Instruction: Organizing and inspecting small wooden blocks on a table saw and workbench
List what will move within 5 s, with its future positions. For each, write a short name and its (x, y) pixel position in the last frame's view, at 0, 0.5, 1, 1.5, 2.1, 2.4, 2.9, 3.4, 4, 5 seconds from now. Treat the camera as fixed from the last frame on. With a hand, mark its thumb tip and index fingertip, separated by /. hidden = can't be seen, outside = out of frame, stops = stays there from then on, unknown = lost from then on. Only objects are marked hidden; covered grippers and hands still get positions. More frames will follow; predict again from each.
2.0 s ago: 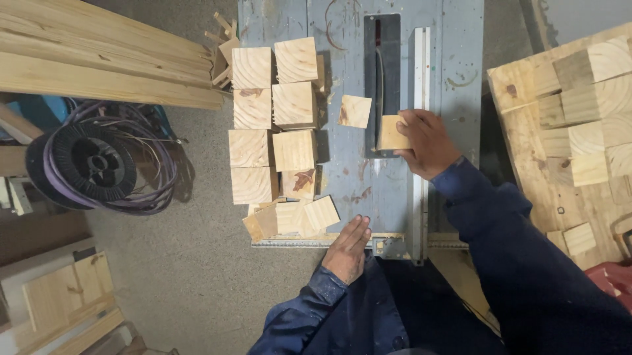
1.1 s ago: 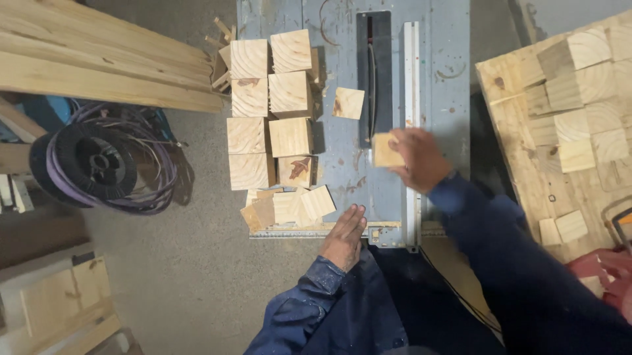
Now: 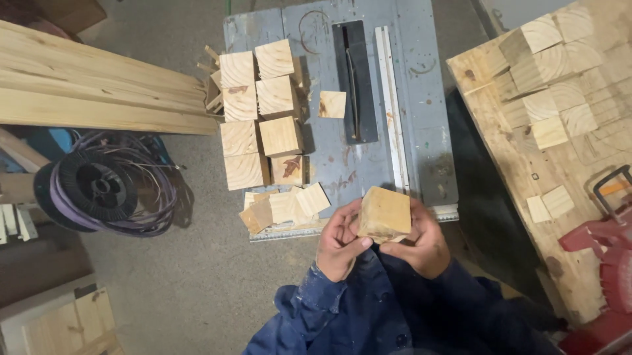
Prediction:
wooden cube block: (385, 213) (375, 150) (374, 143) (374, 136) (373, 122) (371, 111) (369, 93) (372, 110) (373, 120) (394, 204)
left hand: (375, 240)/(361, 201) (360, 237)/(358, 217) (354, 239)/(358, 222) (353, 240)/(357, 223) (353, 241)/(357, 223) (349, 240)/(357, 222) (345, 239)/(357, 221) (354, 238)/(357, 222) (354, 240)/(357, 222) (336, 185)/(337, 164)
right hand: (381, 249)/(395, 202) (377, 170)/(375, 133) (374, 160)/(371, 126) (375, 151)/(371, 125) (372, 138)/(370, 113) (368, 126)/(371, 103) (371, 113)/(372, 86) (368, 128)/(371, 105) (371, 138)/(372, 114) (399, 226)/(402, 190)

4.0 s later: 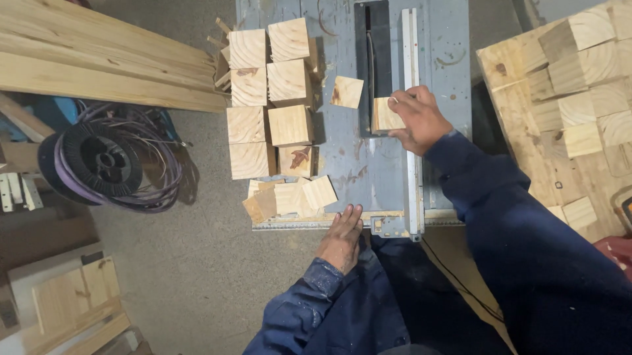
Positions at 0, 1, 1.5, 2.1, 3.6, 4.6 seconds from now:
wooden cube block: (390, 113) (405, 207) (450, 220) (531, 224) outside outside
thin wood slice with brown knot: (347, 92) (347, 92) (342, 136) (337, 196) (323, 188) (323, 190)
left hand: (359, 238)/(364, 219) (345, 180)/(348, 158) (345, 158)/(336, 150) (330, 215)/(322, 200) (321, 207)/(303, 186) (322, 205)/(306, 184)
right hand: (387, 133)/(390, 107) (408, 230)/(416, 193) (446, 243)/(467, 212) (536, 253)/(561, 215) outside outside

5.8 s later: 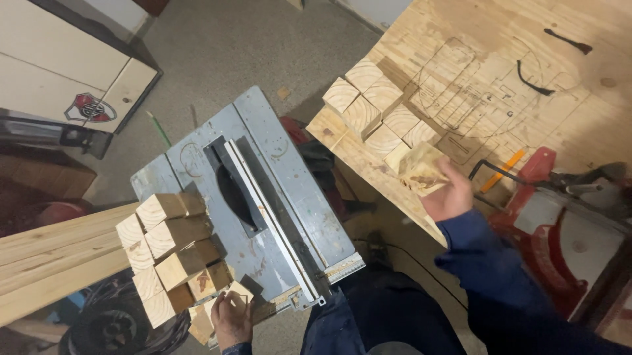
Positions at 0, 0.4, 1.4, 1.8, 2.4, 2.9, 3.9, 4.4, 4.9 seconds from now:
wooden cube block: (424, 169) (386, 133) hidden hidden hidden hidden hidden hidden hidden
thin wood slice with brown knot: (239, 295) (236, 303) (205, 336) (225, 307) hidden hidden hidden hidden hidden
bunch of thin wood offcuts: (204, 319) (204, 319) (204, 319) (200, 327) (184, 333) (189, 338) (150, 294) (129, 220) (127, 204)
left hand: (250, 304)/(230, 294) (247, 312)/(228, 303) (221, 337)/(197, 338) (243, 310)/(210, 306) (213, 319)/(202, 312) (227, 325)/(206, 311) (198, 287)/(190, 292) (174, 224)/(162, 232) (195, 279)/(199, 279)
right hand: (441, 160)/(424, 149) (375, 145)/(396, 146) (432, 242)/(439, 220) unknown

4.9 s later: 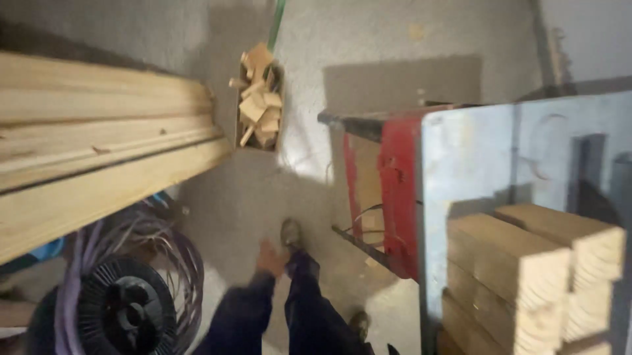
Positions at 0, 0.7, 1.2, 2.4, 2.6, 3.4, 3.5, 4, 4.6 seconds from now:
wooden cube block: (581, 349) (581, 349) (559, 345) outside outside (584, 304) (585, 304) (583, 298) (601, 304)
left hand: (279, 243)/(268, 237) outside outside outside outside (569, 326)/(569, 311) (568, 325)/(567, 309) (569, 321)/(567, 309) (574, 321)/(564, 316)
right hand: outside/(458, 339) outside/(510, 310) outside outside outside (609, 337)/(624, 320) (610, 334)/(621, 315) (608, 328)/(622, 314) (617, 326)/(627, 308)

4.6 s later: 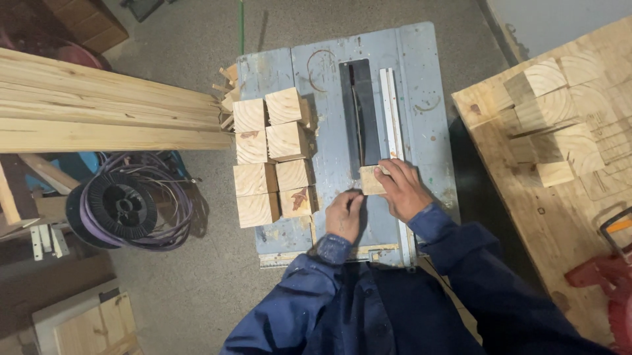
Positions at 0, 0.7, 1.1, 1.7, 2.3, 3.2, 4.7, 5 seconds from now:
wooden cube block: (375, 179) (374, 168) (373, 162) (372, 152) (370, 138) (377, 157) (381, 202) (379, 194)
thin pale square wood slice: hidden hidden hidden hidden hidden (339, 175) (333, 212) (333, 213)
left hand: (360, 196)/(358, 196) (343, 229)/(344, 220) (342, 231)/(345, 221) (341, 235)/(345, 222) (340, 235)/(344, 221) (341, 235)/(346, 221) (340, 245)/(339, 226) (339, 247)/(338, 227)
right hand: (378, 191)/(376, 173) (378, 180)/(375, 161) (376, 174)/(374, 154) (374, 163)/(374, 144) (373, 150)/(370, 129) (374, 173)/(374, 152) (378, 222)/(371, 194) (379, 212)/(378, 187)

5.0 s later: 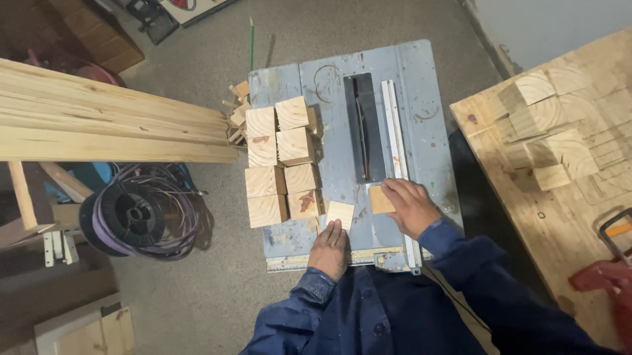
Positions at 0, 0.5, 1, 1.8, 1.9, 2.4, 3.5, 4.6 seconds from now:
wooden cube block: (384, 198) (381, 186) (380, 177) (378, 160) (378, 157) (376, 140) (386, 224) (382, 191)
left hand: (346, 250)/(344, 230) (344, 252)/(344, 231) (343, 251)/(344, 230) (344, 252)/(343, 232) (345, 253)/(344, 233) (328, 283)/(343, 265) (320, 297)/(322, 281) (317, 300)/(319, 284)
right hand: (385, 214)/(383, 189) (384, 200)/(381, 178) (384, 190)/(379, 169) (381, 174)/(376, 152) (382, 171)/(376, 149) (382, 152)/(373, 131) (389, 238)/(383, 212) (388, 205)/(383, 181)

